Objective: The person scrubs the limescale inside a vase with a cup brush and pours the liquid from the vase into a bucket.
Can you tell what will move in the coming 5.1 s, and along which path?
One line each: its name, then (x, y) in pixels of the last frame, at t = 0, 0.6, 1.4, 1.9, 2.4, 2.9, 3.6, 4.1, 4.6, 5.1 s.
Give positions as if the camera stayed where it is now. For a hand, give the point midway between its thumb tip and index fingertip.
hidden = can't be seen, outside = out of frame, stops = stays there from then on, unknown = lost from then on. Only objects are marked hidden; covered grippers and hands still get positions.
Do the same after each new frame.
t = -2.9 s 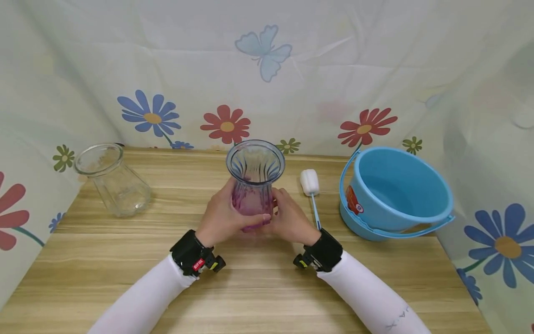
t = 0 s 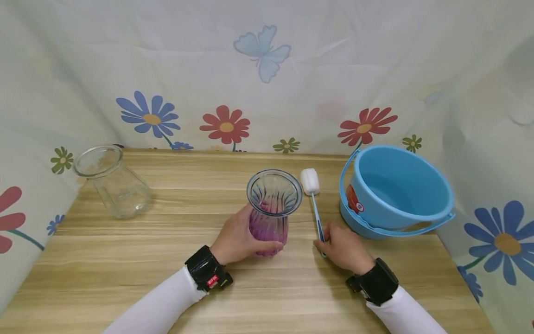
white sponge cup brush with blue handle: (315, 206) (324, 201) (332, 200) (336, 200) (344, 193) (362, 166) (341, 158) (304, 172) (292, 175) (281, 184)
right hand: (323, 239) (336, 220) (351, 195) (355, 181) (390, 179) (441, 155) (450, 131) (369, 137) (345, 143) (318, 155)

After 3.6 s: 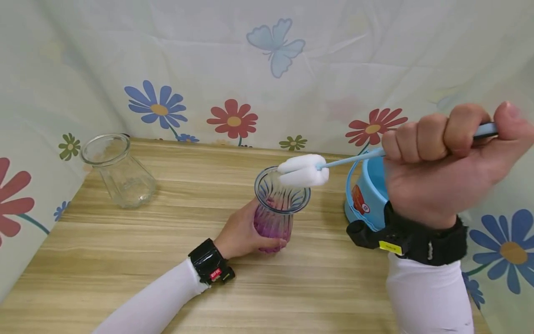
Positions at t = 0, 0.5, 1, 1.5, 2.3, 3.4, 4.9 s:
white sponge cup brush with blue handle: (357, 159) (321, 171) (308, 175) (296, 184) (280, 199) (283, 192) (280, 193)
right hand: (474, 137) (388, 139) (362, 143) (333, 155) (288, 173) (305, 164) (299, 168)

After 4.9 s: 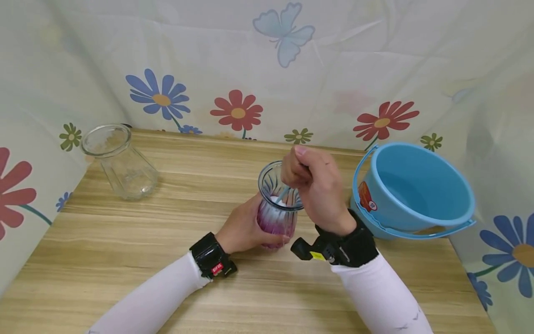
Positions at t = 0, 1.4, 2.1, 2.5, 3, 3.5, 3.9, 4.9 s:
white sponge cup brush with blue handle: (286, 190) (292, 186) (291, 188) (285, 193) (282, 198) (288, 192) (295, 183) (284, 197)
right hand: (306, 163) (322, 148) (319, 150) (297, 158) (286, 167) (301, 155) (318, 139) (287, 165)

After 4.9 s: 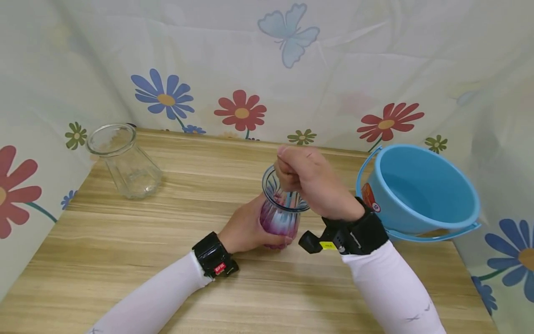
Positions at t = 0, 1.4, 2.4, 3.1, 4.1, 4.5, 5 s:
white sponge cup brush with blue handle: (289, 197) (298, 186) (284, 209) (291, 190) (292, 191) (290, 194) (296, 191)
right hand: (291, 165) (311, 156) (282, 180) (308, 163) (301, 170) (293, 176) (320, 163)

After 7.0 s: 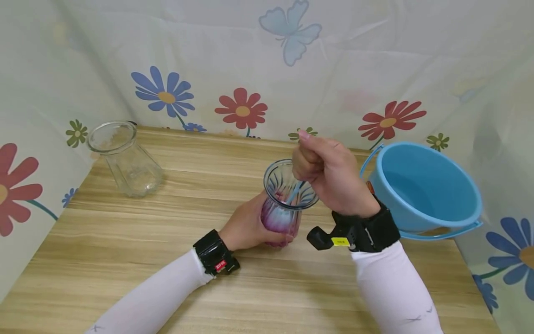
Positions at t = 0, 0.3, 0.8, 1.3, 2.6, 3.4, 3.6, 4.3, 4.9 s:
white sponge cup brush with blue handle: (296, 189) (301, 183) (292, 191) (288, 196) (292, 193) (287, 199) (287, 199) (296, 187) (294, 192)
right hand: (315, 151) (324, 143) (307, 154) (293, 162) (302, 158) (286, 171) (287, 169) (304, 156) (293, 164)

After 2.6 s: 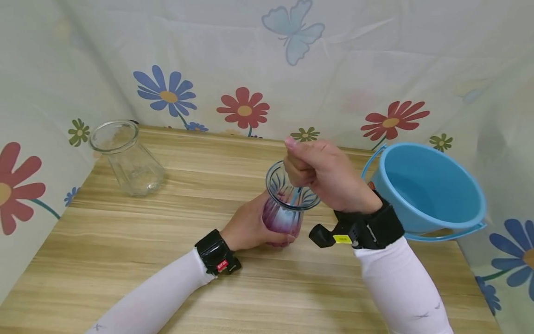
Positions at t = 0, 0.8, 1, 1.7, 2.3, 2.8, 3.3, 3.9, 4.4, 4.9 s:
white sponge cup brush with blue handle: (295, 193) (290, 199) (289, 199) (299, 187) (296, 193) (289, 202) (293, 196) (297, 190) (292, 198) (286, 211)
right hand: (305, 158) (289, 171) (290, 169) (307, 156) (296, 164) (284, 176) (294, 170) (301, 168) (290, 176) (285, 178)

